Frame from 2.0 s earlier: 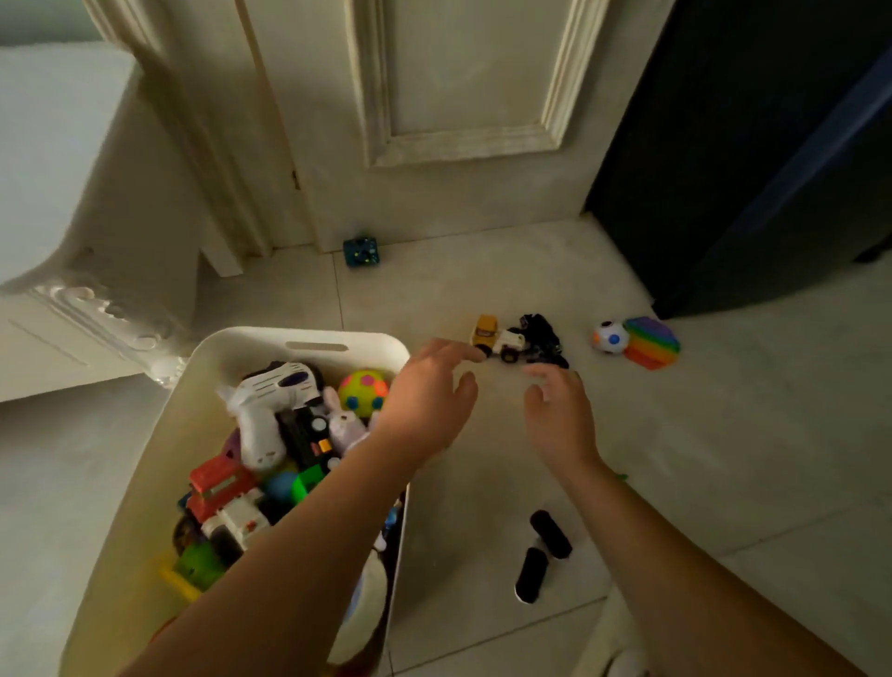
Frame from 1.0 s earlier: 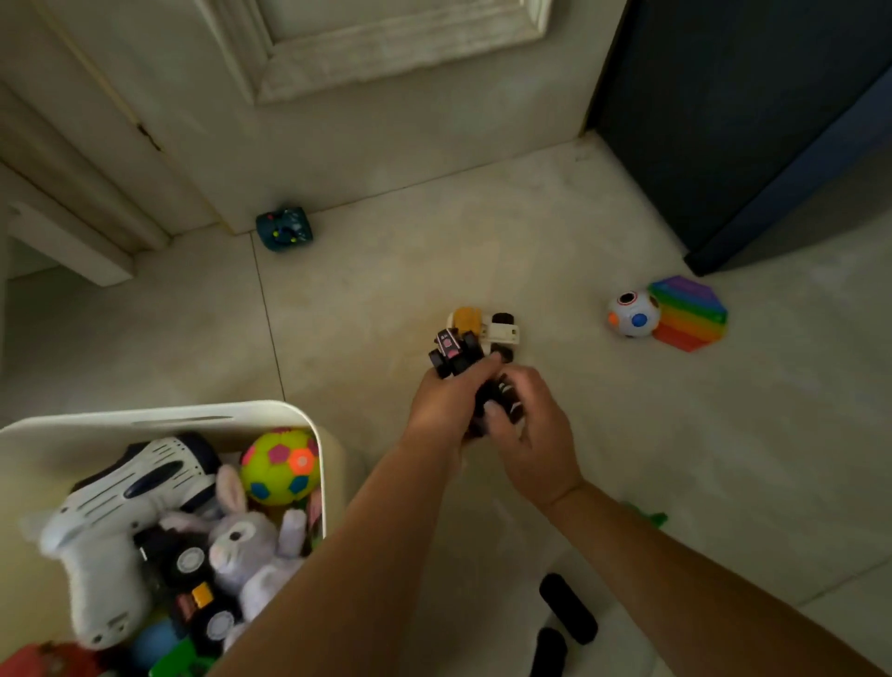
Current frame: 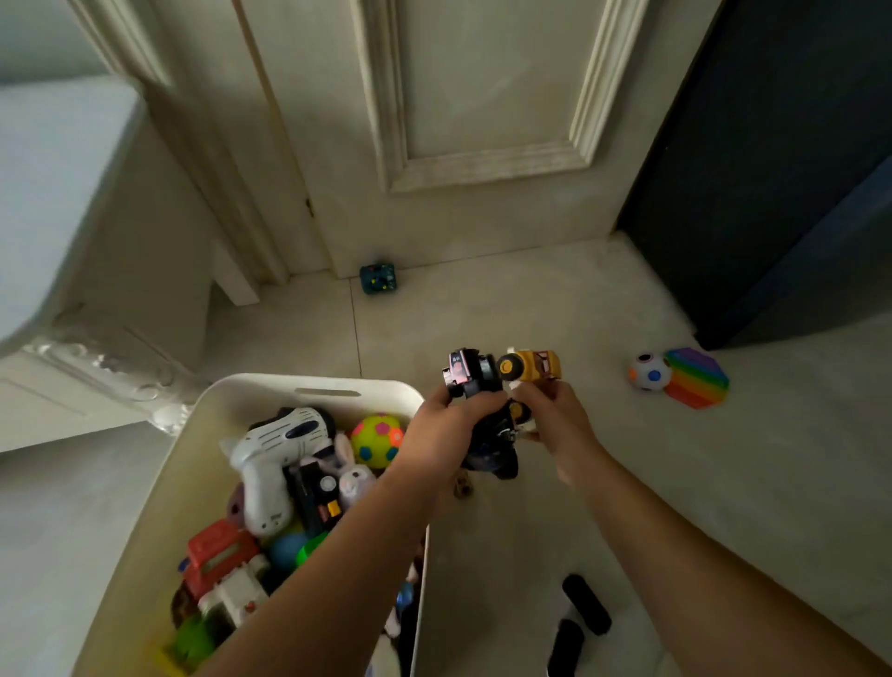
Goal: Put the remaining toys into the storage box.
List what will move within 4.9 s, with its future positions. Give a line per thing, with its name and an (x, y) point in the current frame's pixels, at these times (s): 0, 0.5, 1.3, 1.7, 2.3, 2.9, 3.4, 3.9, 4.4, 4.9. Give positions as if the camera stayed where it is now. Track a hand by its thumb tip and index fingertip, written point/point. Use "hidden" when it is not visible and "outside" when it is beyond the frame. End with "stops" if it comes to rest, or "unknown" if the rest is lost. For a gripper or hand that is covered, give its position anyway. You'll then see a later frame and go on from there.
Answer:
black toy vehicle: (482, 412) (265, 536) outside outside outside outside stops
yellow and white toy truck: (527, 377) (372, 456) (198, 651) outside (258, 671) (261, 650) stops
black mini skateboard: (564, 649) (564, 649) (564, 649) (564, 649) (564, 649) (564, 649) (564, 649) (570, 636) (549, 590) (559, 532)
small green toy figure: (649, 541) (649, 541) (649, 541) (649, 541) (649, 541) (649, 541) (649, 541) (649, 541) (636, 551) (587, 498)
left hand: (497, 401)/(490, 389) (273, 515)/(264, 488) outside/(155, 601) outside/(154, 645) (182, 640)/(182, 584) (269, 540)/(294, 491) (568, 647)/(530, 591) (575, 639)/(552, 610) (545, 609)/(545, 585) (569, 560)/(571, 533)
right hand: (511, 386)/(515, 385) (350, 495)/(393, 406) outside/(192, 574) outside/(271, 628) outside/(267, 609) (330, 553)/(308, 536) (593, 593)/(593, 578) (583, 598)/(578, 569) (618, 555)/(637, 534) (567, 496)/(580, 486)

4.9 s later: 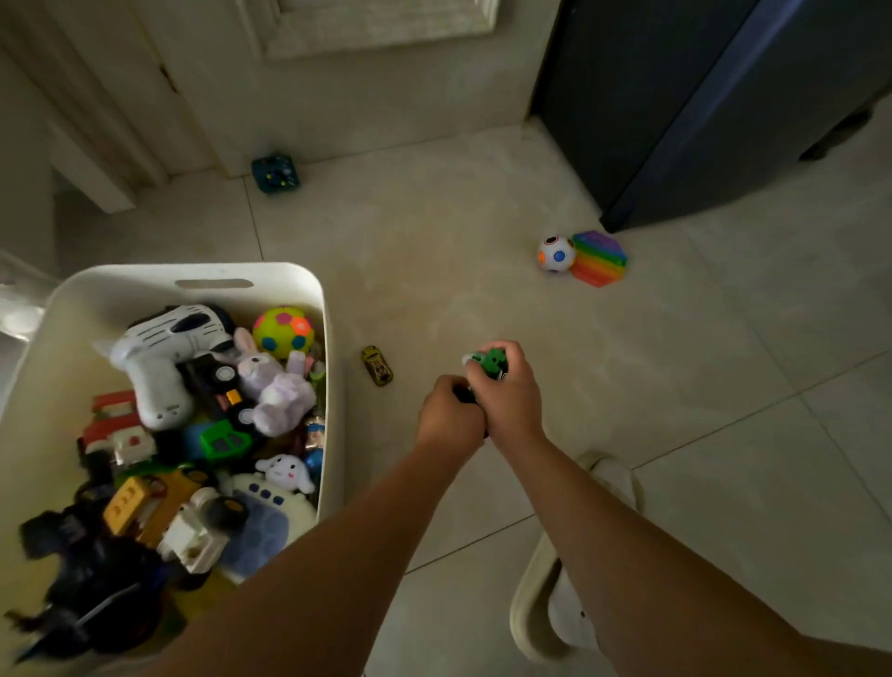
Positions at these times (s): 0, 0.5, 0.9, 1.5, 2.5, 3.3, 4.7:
black mini skateboard: (464, 394) (285, 344) (127, 410) (67, 401) (109, 405) stops
small green toy figure: (489, 363) (321, 304) (271, 335) hidden hidden (303, 336) (303, 336)
small yellow toy car: (376, 366) hidden hidden hidden hidden (398, 339) (443, 292)
white puzzle ball with colored dots: (555, 254) (555, 254) (555, 254) (555, 254) (555, 254) (555, 254) (483, 282)
left hand: (471, 413)/(474, 392) (283, 375)/(287, 328) (139, 428)/(124, 377) (73, 410)/(23, 396) (321, 346)/(355, 312) (392, 348)/(402, 351) (444, 281)/(451, 281)
right hand: (468, 360)/(480, 351) (272, 307)/(287, 289) (256, 356)/(254, 316) (203, 349)/(192, 297) (416, 325)/(413, 294) (408, 365)/(399, 360) (475, 258)/(474, 262)

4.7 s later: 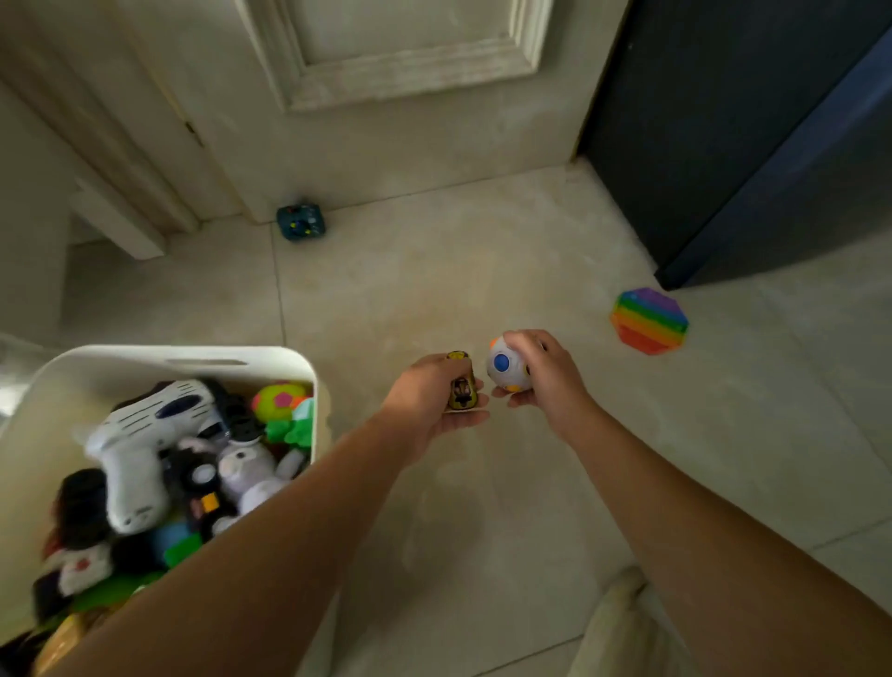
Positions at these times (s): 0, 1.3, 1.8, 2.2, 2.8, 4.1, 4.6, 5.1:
small yellow toy car: (460, 381) (104, 533) (136, 524) (138, 533) (140, 545) stops
white puzzle ball with colored dots: (510, 364) (218, 430) (215, 395) stops
rainbow octagonal pop-it toy: (649, 321) (649, 321) (649, 321) (649, 321) (649, 321) (326, 230) (202, 258) (190, 250)
teal toy car: (300, 221) (300, 221) (300, 221) (300, 221) (300, 221) (300, 221) (300, 221) (301, 260)
left hand: (462, 367)/(470, 369) (128, 533)/(111, 487) (149, 529)/(141, 481) (226, 473)/(229, 430) (533, 386)/(519, 362) (318, 243)/(327, 235) (214, 266)/(212, 259) (214, 262)/(211, 246)
right hand: (501, 338)/(500, 341) (194, 474)/(202, 379) (221, 463)/(248, 429) (325, 434)/(331, 367) (589, 373)/(620, 329) (354, 256)/(358, 240) (307, 253)/(289, 216) (298, 276)/(288, 257)

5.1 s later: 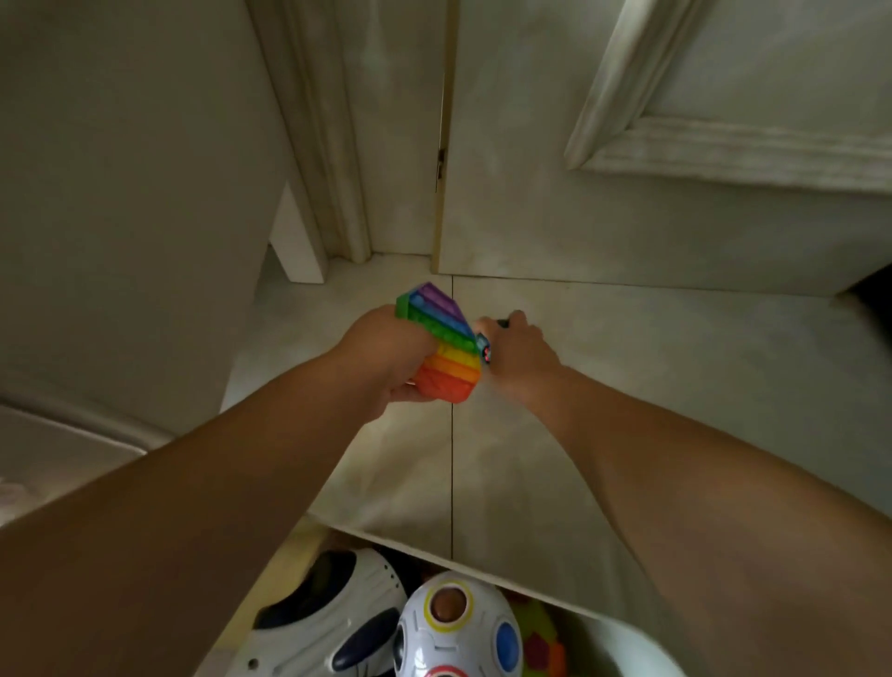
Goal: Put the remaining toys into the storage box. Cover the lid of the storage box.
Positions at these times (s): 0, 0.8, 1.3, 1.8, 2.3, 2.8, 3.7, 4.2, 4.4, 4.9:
rainbow octagonal pop-it toy: (440, 342) outside outside outside hidden hidden hidden hidden hidden hidden
teal toy car: (491, 339) outside outside hidden hidden hidden hidden hidden hidden hidden
white storage box: (425, 621) (425, 621) (425, 621) (425, 621) (425, 621) outside outside hidden hidden hidden
left hand: (434, 345)/(436, 321) outside unknown
right hand: (485, 361)/(475, 329) outside outside/(538, 660) outside outside outside outside outside unknown

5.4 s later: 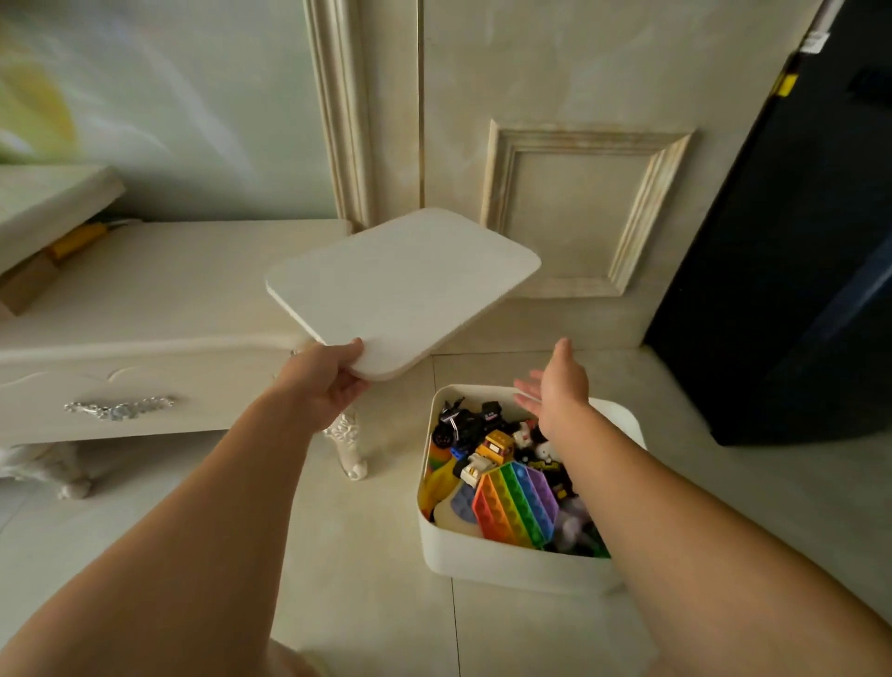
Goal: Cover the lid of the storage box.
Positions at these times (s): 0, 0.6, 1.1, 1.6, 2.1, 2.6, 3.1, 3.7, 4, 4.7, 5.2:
white storage box: (527, 489) (527, 489) (527, 489) (527, 489) (527, 489) (527, 489) (534, 552) (508, 458) (495, 415) (495, 394) (495, 390)
white storage box lid: (404, 289) (534, 427) (536, 461) (534, 467) (538, 472) (537, 466) (535, 463) (504, 391) (496, 359) (493, 337) (494, 334)
left hand: (363, 346)/(362, 340) (441, 441)/(442, 429) (446, 457)/(424, 454) (440, 467)/(420, 452) (447, 478)/(427, 470) (450, 466)/(436, 483) (464, 491)/(439, 496) (446, 410)/(422, 422) (442, 374)/(421, 387) (444, 353)/(426, 366) (446, 348)/(428, 361)
right hand: (564, 342)/(552, 359) (633, 453)/(667, 476) (643, 484)/(677, 491) (639, 492)/(671, 497) (645, 502)/(680, 504) (641, 495)/(670, 505) (615, 497)/(674, 499) (571, 404)/(610, 390) (555, 368)/(588, 355) (551, 345)/(581, 334) (551, 342)/(580, 331)

